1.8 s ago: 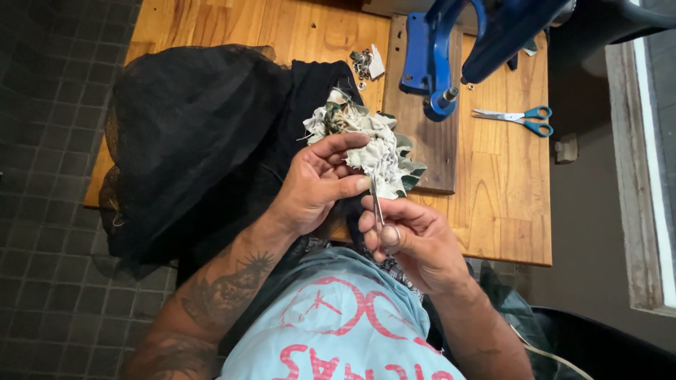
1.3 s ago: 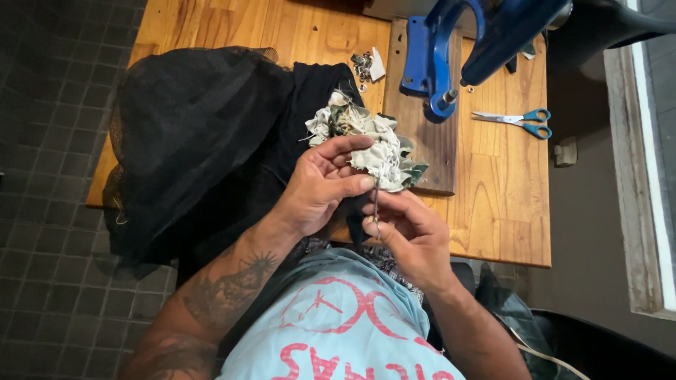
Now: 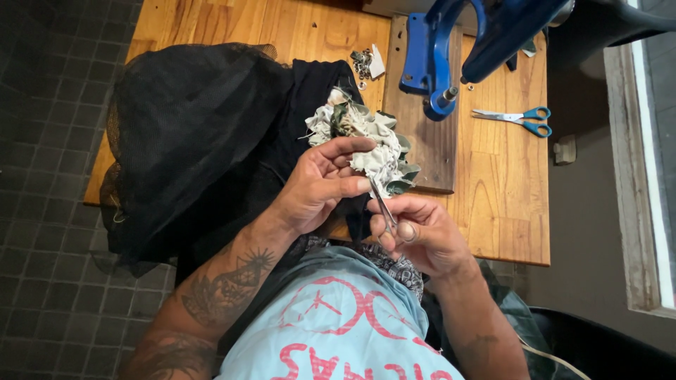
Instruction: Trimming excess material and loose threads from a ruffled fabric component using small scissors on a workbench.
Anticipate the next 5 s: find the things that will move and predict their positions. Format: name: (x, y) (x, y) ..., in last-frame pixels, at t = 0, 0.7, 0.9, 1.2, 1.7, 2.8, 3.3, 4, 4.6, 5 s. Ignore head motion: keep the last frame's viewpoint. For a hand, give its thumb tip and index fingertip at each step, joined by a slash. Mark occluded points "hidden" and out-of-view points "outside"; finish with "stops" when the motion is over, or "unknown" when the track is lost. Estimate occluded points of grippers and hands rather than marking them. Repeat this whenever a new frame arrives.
left hand: (371, 186)/(372, 142) (372, 187)/(374, 142) (370, 185)/(373, 142) (371, 185)/(375, 143) (368, 187)/(372, 146) (368, 188)/(374, 150) (370, 187)/(373, 169) (368, 180)/(369, 175) (369, 181)/(373, 174) (369, 176)/(374, 171)
right hand: (400, 232)/(376, 202) (401, 231)/(379, 201) (398, 233)/(380, 200) (389, 236)/(378, 201) (397, 234)/(379, 204) (381, 233)/(376, 197) (389, 232)/(377, 200) (381, 238)/(375, 206) (385, 242)/(375, 210) (386, 238)/(375, 206)

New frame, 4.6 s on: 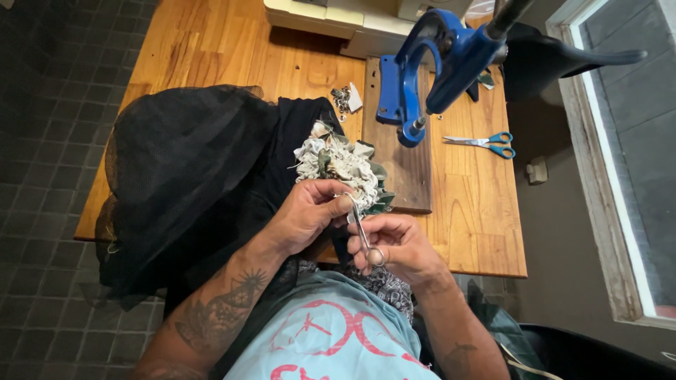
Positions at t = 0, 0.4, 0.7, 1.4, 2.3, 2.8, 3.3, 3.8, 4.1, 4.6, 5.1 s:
right hand: (370, 259)/(359, 230) (371, 256)/(359, 226) (372, 253)/(359, 224) (383, 253)/(367, 225) (381, 250)/(365, 222) (382, 250)/(366, 223) (381, 251)/(366, 223) (381, 250)/(365, 223) (382, 250)/(366, 223) (378, 248)/(366, 221) (372, 245)/(366, 217)

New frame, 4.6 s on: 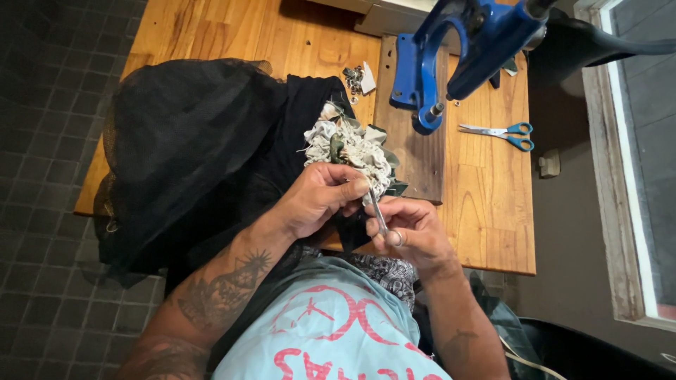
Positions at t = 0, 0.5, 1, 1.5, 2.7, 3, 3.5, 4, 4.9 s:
white and green ruffled fabric: (352, 150) (352, 151) (352, 149) (355, 148) (368, 154) (363, 152) (367, 153) (360, 148) (363, 156)
small silver scissors: (378, 214) (376, 214) (389, 208) (410, 201) hidden hidden hidden hidden hidden
left hand: (366, 185)/(369, 184) (366, 185)/(367, 188) (368, 182)/(371, 182) (372, 180)/(374, 180) (371, 177)/(374, 173) (368, 191)/(369, 164) (373, 188)/(364, 155) (382, 193)/(376, 160) (367, 184)/(366, 156)
right hand: (386, 239)/(375, 211) (380, 236)/(375, 207) (387, 232)/(383, 200) (393, 211)/(410, 194) (409, 218)/(404, 222) (387, 213)/(381, 213) (389, 207)/(376, 211) (377, 190)/(385, 182) (365, 262)/(373, 266)

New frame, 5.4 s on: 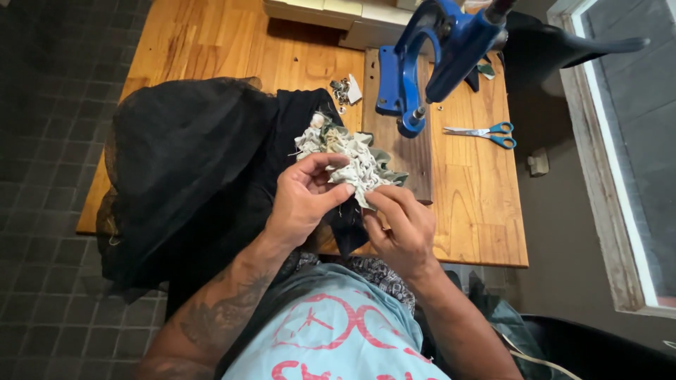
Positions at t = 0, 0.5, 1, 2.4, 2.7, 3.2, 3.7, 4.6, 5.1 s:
white and green ruffled fabric: (351, 158) (348, 160) (345, 156) (343, 160) (341, 158) (338, 155) (339, 158) (339, 164) (337, 151)
left hand: (354, 188)/(345, 157) (347, 182)/(337, 152) (347, 193)/(342, 153) (346, 198)/(338, 164) (346, 193)/(343, 179) (372, 198)/(347, 196) (360, 200)/(354, 194) (361, 215)/(361, 215) (372, 199)/(372, 179)
right hand: (366, 200)/(366, 195) (365, 214)/(357, 213) (355, 198)/(361, 187) (373, 168)/(378, 171) (377, 171)/(379, 175) (372, 173)/(377, 178) (383, 169)/(384, 173) (371, 168)/(372, 159) (381, 154)/(388, 147)

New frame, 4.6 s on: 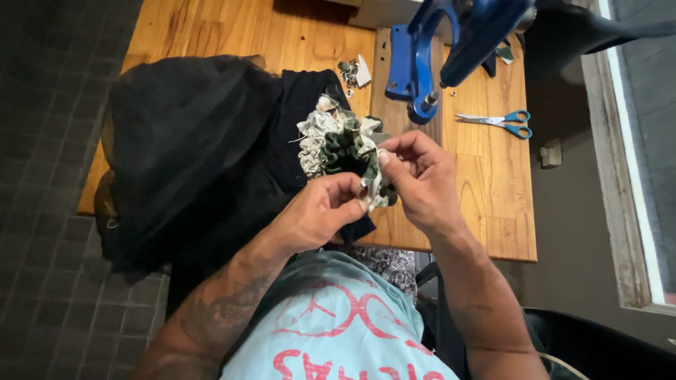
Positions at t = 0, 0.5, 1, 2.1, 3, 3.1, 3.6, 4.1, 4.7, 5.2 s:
white and green ruffled fabric: (346, 150) (344, 136) (357, 141) (352, 140) stops
left hand: (368, 203)/(368, 203) (380, 187)/(381, 166) (370, 171)/(364, 137) (365, 195)/(359, 146) stops
right hand: (380, 155)/(381, 146) (391, 140)/(399, 133) (389, 145)/(397, 139) (378, 188)/(379, 178) (378, 183)/(379, 176) (378, 183)/(379, 175) (389, 175)/(392, 173) (386, 172)/(387, 172) stops

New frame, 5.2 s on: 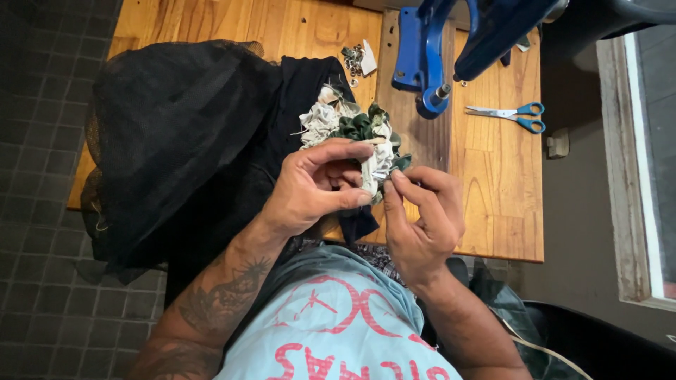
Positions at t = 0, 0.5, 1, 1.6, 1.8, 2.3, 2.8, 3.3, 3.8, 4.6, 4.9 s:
left hand: (373, 201)/(369, 147) (373, 202)/(369, 151) (377, 223)/(377, 176) (375, 213)/(372, 158) (370, 211)/(367, 154) (372, 208)/(370, 168) (379, 188)/(352, 169) (376, 186)/(352, 162) (374, 188)/(367, 152) (362, 159)/(357, 144) (354, 158)/(346, 149)
right hand: (391, 174)/(395, 173) (391, 170)/(399, 166) (487, 131)/(480, 141) (383, 177)/(383, 172) (402, 174)/(400, 178) (385, 166)/(387, 172) (384, 161)/(388, 169) (398, 152)/(400, 163) (384, 152)/(391, 163) (383, 159)/(376, 161) (387, 169)/(380, 160)

